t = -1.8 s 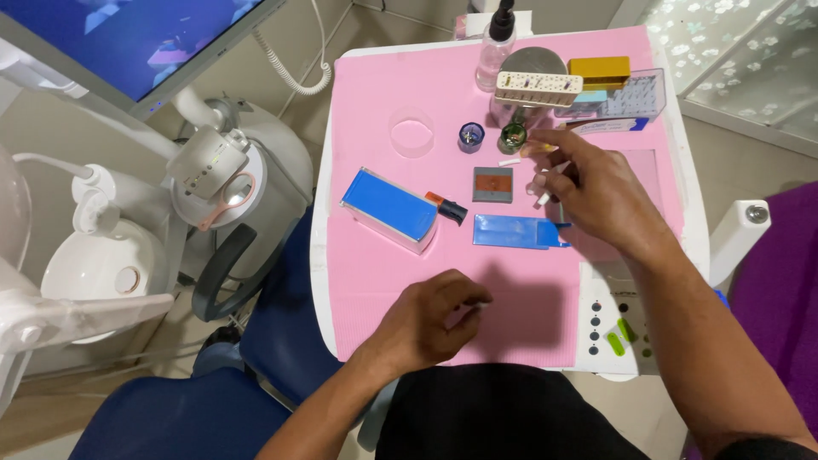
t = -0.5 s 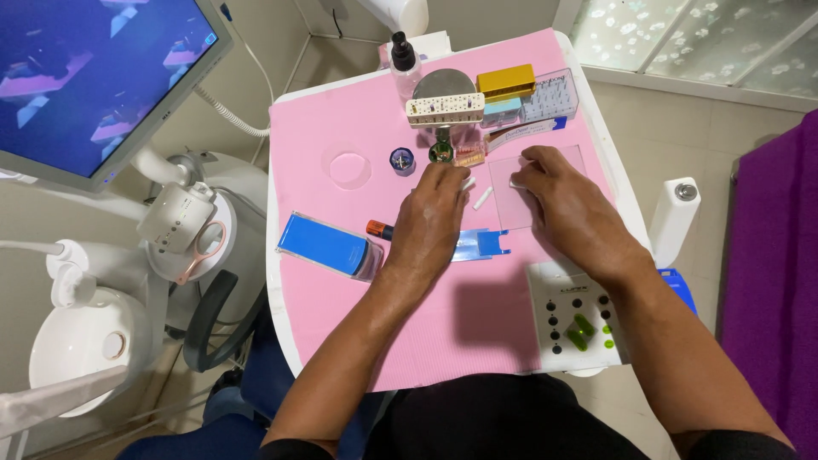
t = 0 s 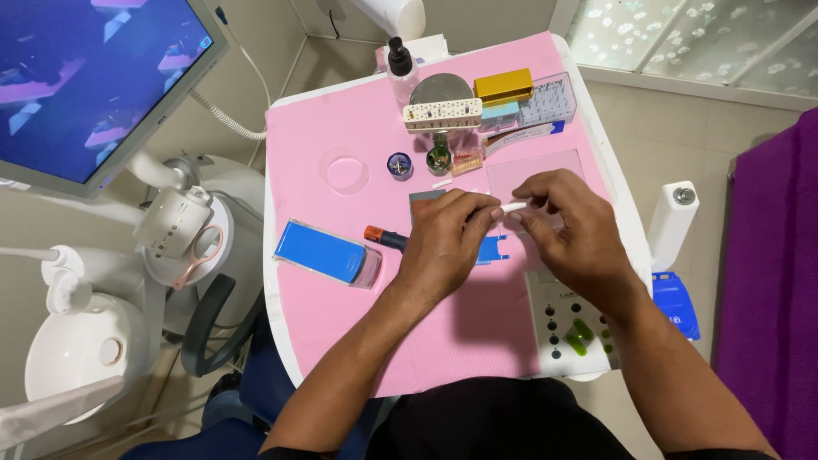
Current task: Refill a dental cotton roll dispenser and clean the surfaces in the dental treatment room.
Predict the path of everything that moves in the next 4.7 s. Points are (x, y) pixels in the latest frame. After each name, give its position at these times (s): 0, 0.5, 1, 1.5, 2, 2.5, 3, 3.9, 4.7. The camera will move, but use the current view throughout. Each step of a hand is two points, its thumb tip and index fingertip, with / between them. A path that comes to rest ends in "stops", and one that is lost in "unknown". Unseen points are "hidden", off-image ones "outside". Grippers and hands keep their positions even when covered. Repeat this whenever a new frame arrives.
clear cotton roll dispenser with blue lid: (327, 254) (327, 254) (327, 254) (307, 260) (308, 253) (328, 262) (327, 255) stops
white cotton roll: (513, 206) (500, 206) (452, 241) (372, 243) (348, 258) hidden hidden hidden hidden
small bunch of white cotton rolls: (442, 184) (442, 184) (442, 184) (442, 184) (442, 184) (442, 184) (465, 209) (457, 197) (441, 193)
left hand: (497, 212)/(496, 206) (482, 212)/(483, 210) (398, 290)/(345, 219) (338, 249)/(279, 192) (305, 228)/(281, 190) (378, 283)/(315, 214) (452, 314)/(445, 278) (362, 282)/(340, 264) (388, 292)/(370, 273)
right hand: (522, 215)/(522, 193) (504, 228)/(516, 173) (456, 248)/(454, 235) (388, 246)/(376, 235) (371, 271)/(351, 259) (500, 179)/(492, 171) (485, 203)/(471, 196) (475, 199)/(470, 188) (460, 196)/(453, 187)

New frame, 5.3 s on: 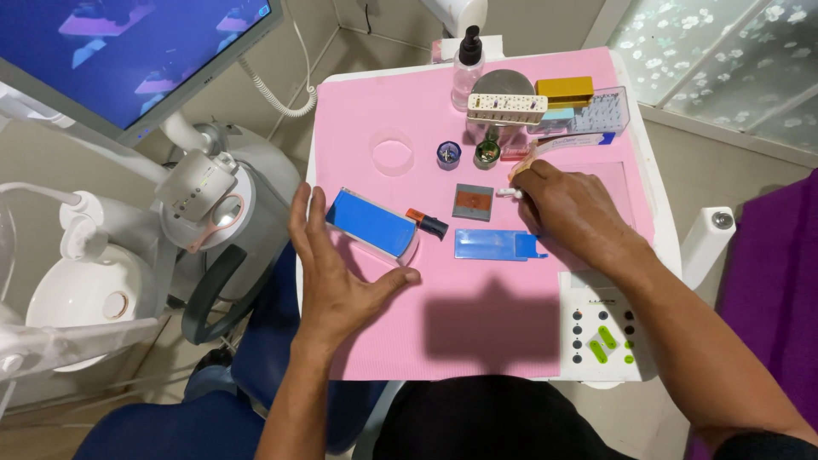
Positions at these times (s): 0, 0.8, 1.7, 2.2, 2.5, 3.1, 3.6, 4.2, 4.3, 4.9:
small bunch of white cotton rolls: (509, 193) (578, 199) (526, 336) outside outside outside outside outside outside outside
left hand: (421, 282)/(317, 190) (543, 292)/(533, 250) (512, 344)/(508, 335) outside outside outside outside outside outside outside
right hand: (526, 201)/(520, 185) (571, 208)/(570, 213) (525, 351)/(519, 336) outside outside outside outside outside outside outside

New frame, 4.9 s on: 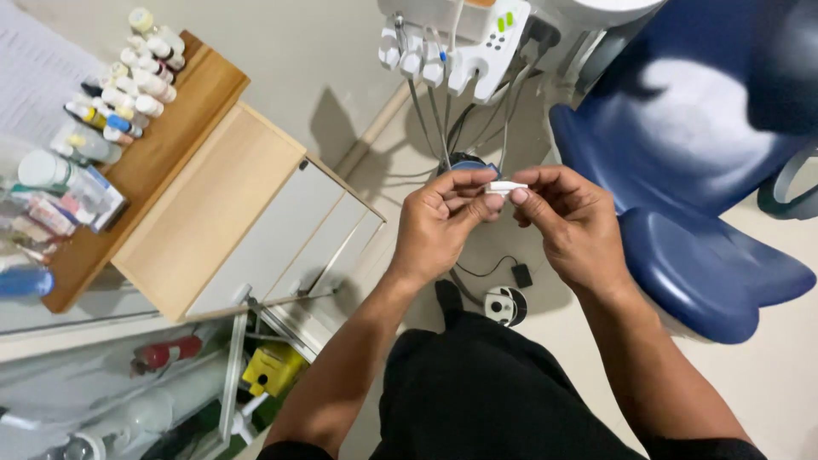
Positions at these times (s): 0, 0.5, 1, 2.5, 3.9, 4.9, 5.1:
small bunch of white cotton rolls: (505, 188) (543, 174) (532, 228) (504, 223) (526, 166) (511, 184) hidden
pedal bin with blue lid: (469, 170) (469, 170) (490, 193) (492, 222) (506, 150) stops
left hand: (492, 196)/(493, 174) (501, 180)/(494, 177) (493, 213)/(485, 206) (467, 225)/(457, 231) (522, 148)/(525, 146) (481, 171)/(477, 174) (480, 160)/(479, 164)
right hand: (516, 193)/(514, 183) (550, 158)/(550, 155) (538, 216)/(538, 214) (506, 215)/(510, 215) (534, 148)/(535, 147) (517, 200)/(512, 203) (516, 179)/(514, 180)

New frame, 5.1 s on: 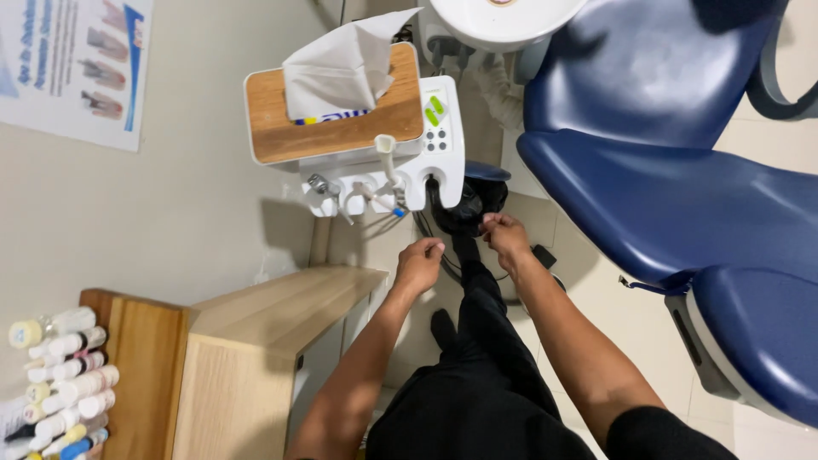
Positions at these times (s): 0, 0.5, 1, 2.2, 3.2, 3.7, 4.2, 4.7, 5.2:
white paper tissue: (340, 70) (340, 70) (319, 66) (322, 133) (307, 197) (205, 242) (81, 202) (496, 330) outside
white paper tissue: hidden hidden hidden hidden hidden (255, 112) (238, 212) outside outside
left hand: (442, 246)/(441, 243) (444, 263)/(438, 252) (348, 199)/(344, 178) (279, 156)/(272, 80) (261, 324)/(194, 196) (60, 319)/(57, 324) (16, 243)/(15, 249) (466, 341)/(511, 331) outside/(685, 451)
right hand: (488, 219)/(485, 218) (489, 149)/(489, 154) (332, 46)/(351, 25) (341, 109)/(318, 31) (371, 254)/(353, 179) (364, 116)/(376, 60) (346, 185)/(364, 137) outside/(667, 454) outside

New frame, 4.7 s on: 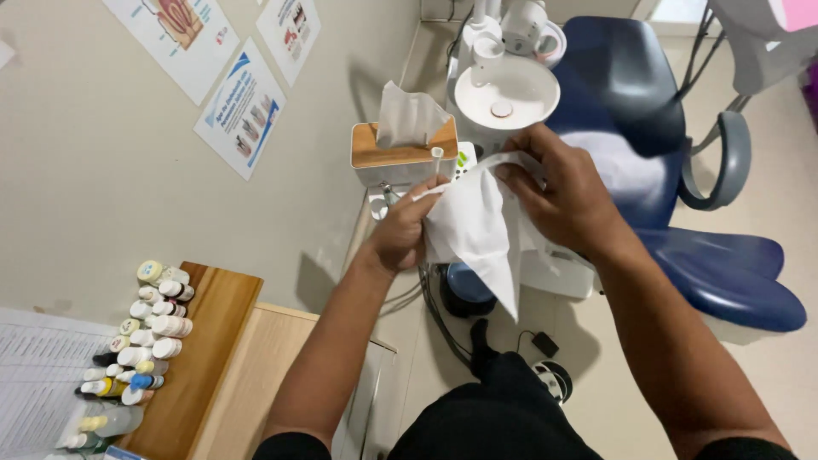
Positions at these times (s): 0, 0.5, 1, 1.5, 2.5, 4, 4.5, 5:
white paper tissue: (467, 217) (572, 300) outside outside outside outside outside outside
white paper tissue: (509, 243) (621, 328) outside outside outside outside outside outside
left hand: (445, 190)/(464, 185) (581, 305)/(581, 278) outside outside outside outside outside outside
right hand: (493, 178)/(500, 161) (612, 263)/(631, 240) outside outside outside outside outside outside

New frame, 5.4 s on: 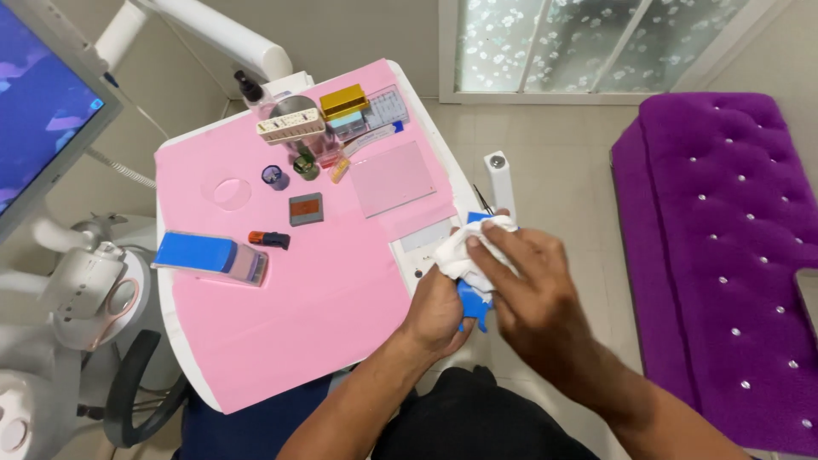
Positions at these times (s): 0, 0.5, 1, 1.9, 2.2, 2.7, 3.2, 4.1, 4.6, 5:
blue plastic dispenser panel: (474, 287) (534, 239) (541, 231) (515, 222) (515, 257) (486, 230) (484, 228) (492, 220) (496, 246) (493, 242)
white paper tissue: (468, 252) (520, 293) (529, 290) (519, 258) (570, 184) (555, 254) (530, 276) (499, 269) (516, 259) (508, 284)
white paper tissue: (468, 252) (520, 293) (529, 290) (519, 258) (570, 184) (555, 254) (530, 276) (499, 269) (516, 259) (508, 284)
left hand: (455, 233)/(498, 218) (503, 215)/(571, 223) (511, 209)/(575, 223) (486, 213)/(548, 210) (491, 226)/(538, 222) (464, 203)/(509, 195) (462, 214)/(498, 183) (479, 201)/(515, 178) (493, 203)/(522, 186) (485, 201)/(520, 188)
right hand: (502, 280)/(477, 246) (553, 313)/(528, 280) (549, 302)/(534, 274) (517, 283)/(507, 263) (571, 210)/(566, 188) (563, 268)/(550, 241) (530, 278)/(521, 268) (512, 301)/(489, 286) (538, 289)/(502, 274) (524, 309)/(505, 298)

